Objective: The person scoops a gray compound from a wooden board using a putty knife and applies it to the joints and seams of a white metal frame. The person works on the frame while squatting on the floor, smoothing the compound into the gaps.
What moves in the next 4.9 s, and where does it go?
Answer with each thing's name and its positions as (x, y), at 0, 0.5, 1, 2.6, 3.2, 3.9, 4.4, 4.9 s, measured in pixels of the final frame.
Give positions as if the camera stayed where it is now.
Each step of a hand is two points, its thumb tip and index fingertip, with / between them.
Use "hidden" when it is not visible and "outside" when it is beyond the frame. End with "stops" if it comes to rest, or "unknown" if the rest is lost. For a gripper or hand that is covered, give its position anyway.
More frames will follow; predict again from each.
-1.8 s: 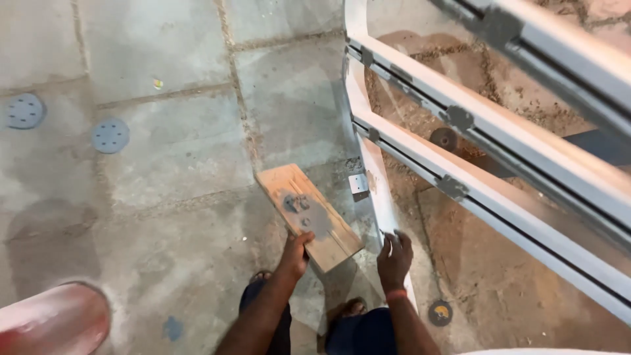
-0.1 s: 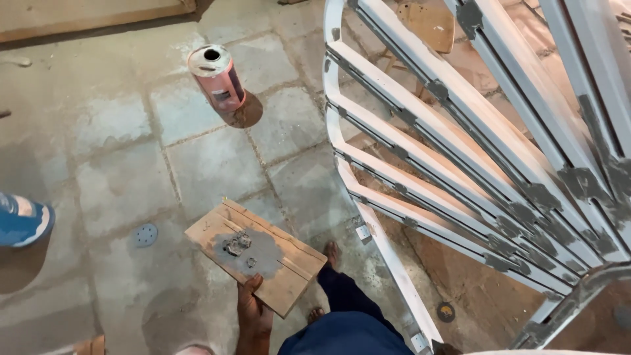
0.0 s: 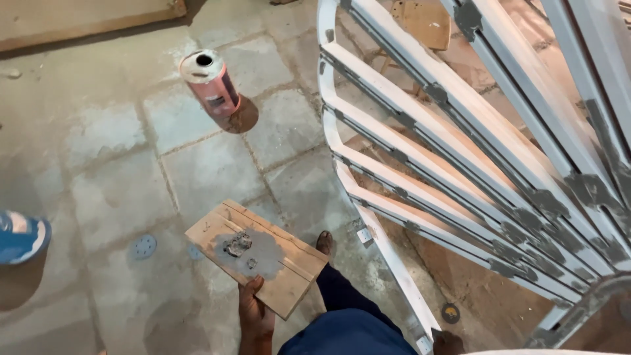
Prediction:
wooden board with gray compound: (256, 256) (273, 140) (356, 47) (387, 33) stops
small flat putty knife: (437, 334) (400, 204) (402, 249) hidden (348, 155) (336, 136) (339, 119) (320, 84)
left hand: (258, 278)/(250, 262) (272, 164)/(265, 154) (342, 59)/(344, 55) (353, 35)/(354, 47) (300, 26)/(298, 26) outside outside outside
right hand: (442, 338)/(443, 338) (403, 208)/(405, 207) (401, 242)/(404, 249) unknown

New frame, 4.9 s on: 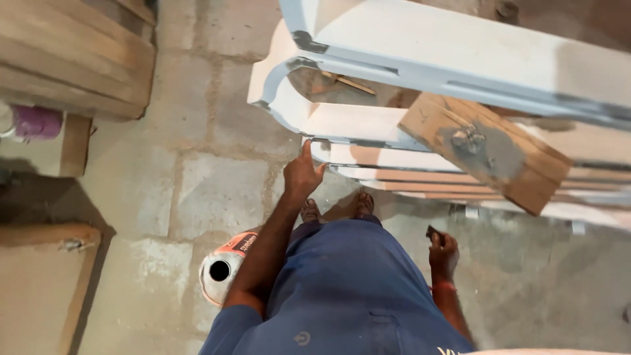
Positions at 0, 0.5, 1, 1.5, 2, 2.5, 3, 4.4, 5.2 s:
small flat putty knife: (432, 233) (406, 218) (447, 189) (447, 161) (464, 173) (506, 171) (496, 155) (415, 144) (397, 87)
left hand: (323, 167)/(306, 139) (346, 164)/(351, 126) (377, 165)/(376, 137) (381, 108)/(377, 86) (350, 143)/(348, 128) (421, 156)/(422, 108) (434, 152)/(424, 105) (293, 54)/outside outside
right hand: (436, 233)/(439, 232) (410, 220)/(411, 216) (449, 193)/(448, 184) (456, 166)/(452, 156) (467, 180)/(469, 175) (510, 175)/(511, 165) (482, 176)/(489, 158) (418, 153)/(421, 142) (387, 89)/(394, 80)

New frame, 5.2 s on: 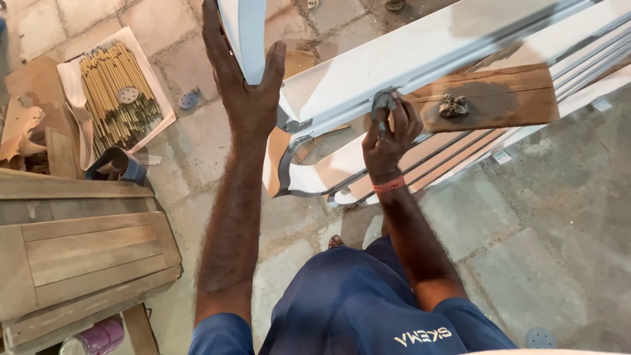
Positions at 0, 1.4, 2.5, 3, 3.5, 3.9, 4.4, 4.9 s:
small flat putty knife: (384, 105) (396, 105) (398, 95) (395, 100) (407, 93) (411, 97) (416, 101) (417, 114)
right hand: (378, 111)/(378, 102) (395, 113)/(395, 101) (399, 107)/(396, 92) (392, 107)/(388, 95) (403, 99)/(401, 91) (411, 106)/(407, 97) (415, 112)/(411, 101) (417, 121)/(415, 112)

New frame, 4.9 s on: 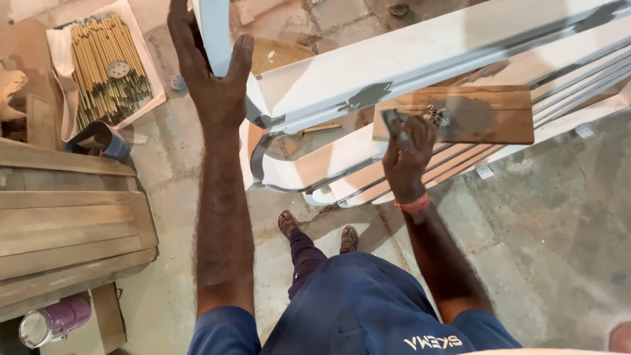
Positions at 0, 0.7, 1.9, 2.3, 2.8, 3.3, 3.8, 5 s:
small flat putty knife: (393, 122) (368, 102) (348, 120) (366, 112) (347, 121) (360, 115) (386, 103) (341, 120)
left hand: (247, 43)/(190, 3) (249, 42)/(191, 8) (249, 44)/(198, 11) (248, 40)/(202, 10) (248, 40)/(207, 13) (250, 40)/(199, 9) (251, 42)/(198, 10) (255, 41)/outside
right hand: (392, 129)/(391, 120) (364, 111)/(366, 96) (355, 133)/(352, 118) (365, 120)/(363, 110) (351, 129)/(346, 122) (358, 125)/(356, 109) (380, 112)/(384, 95) (346, 131)/(341, 116)

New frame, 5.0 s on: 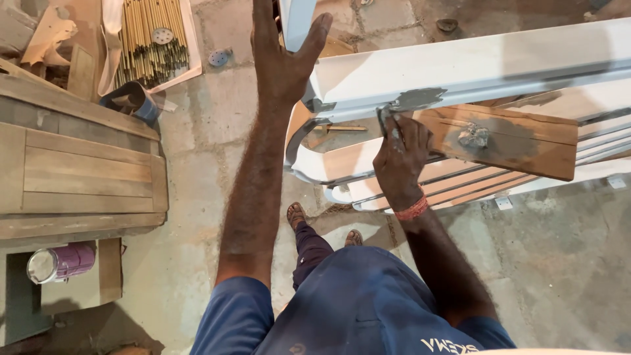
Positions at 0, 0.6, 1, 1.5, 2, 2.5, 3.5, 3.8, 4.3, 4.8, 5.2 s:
small flat putty knife: (386, 120) (397, 135) (425, 186) (441, 204) (468, 178) outside outside outside outside outside outside
left hand: (326, 25)/outside (322, 27)/outside (311, 28)/outside (314, 27)/outside (313, 32)/outside (299, 33)/outside (300, 45)/outside (300, 44)/outside (302, 43)/outside (296, 47)/outside (292, 49)/(236, 3)
right hand: (388, 133)/(387, 117) (404, 143)/(402, 138) (433, 188)/(428, 183) (450, 206)/(446, 200) (479, 182)/(476, 178) outside outside outside outside outside outside

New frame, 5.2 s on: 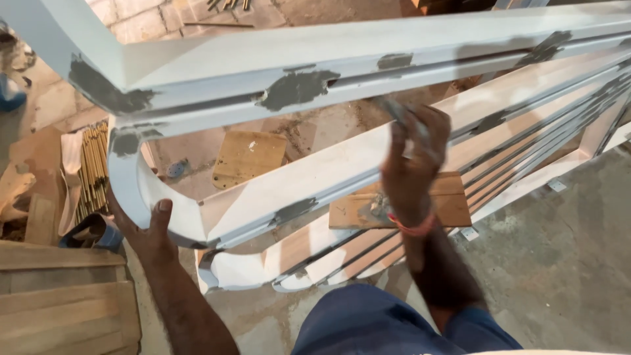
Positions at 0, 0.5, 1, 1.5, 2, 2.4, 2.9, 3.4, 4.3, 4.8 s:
small flat putty knife: (391, 108) (429, 198) (398, 208) (410, 207) (488, 121) (448, 70) (449, 60) (475, 57) (382, 78) (474, 57)
left hand: (168, 200)/(115, 176) (166, 227)/(108, 232) (378, 238)/(354, 201) (374, 230)/(357, 200) (375, 232)/(361, 203) (347, 278)/(332, 260) (327, 303)/(312, 291) (329, 305)/(315, 294) (331, 308)/(318, 300) (326, 323)/(313, 318)
right hand: (399, 121)/(395, 106) (441, 204)/(437, 195) (408, 212)/(397, 208) (421, 210)/(417, 212) (497, 128)/(492, 120) (446, 86)/(447, 69) (448, 77)/(452, 56) (477, 79)/(476, 53) (390, 89)/(387, 73) (470, 68)/(466, 58)

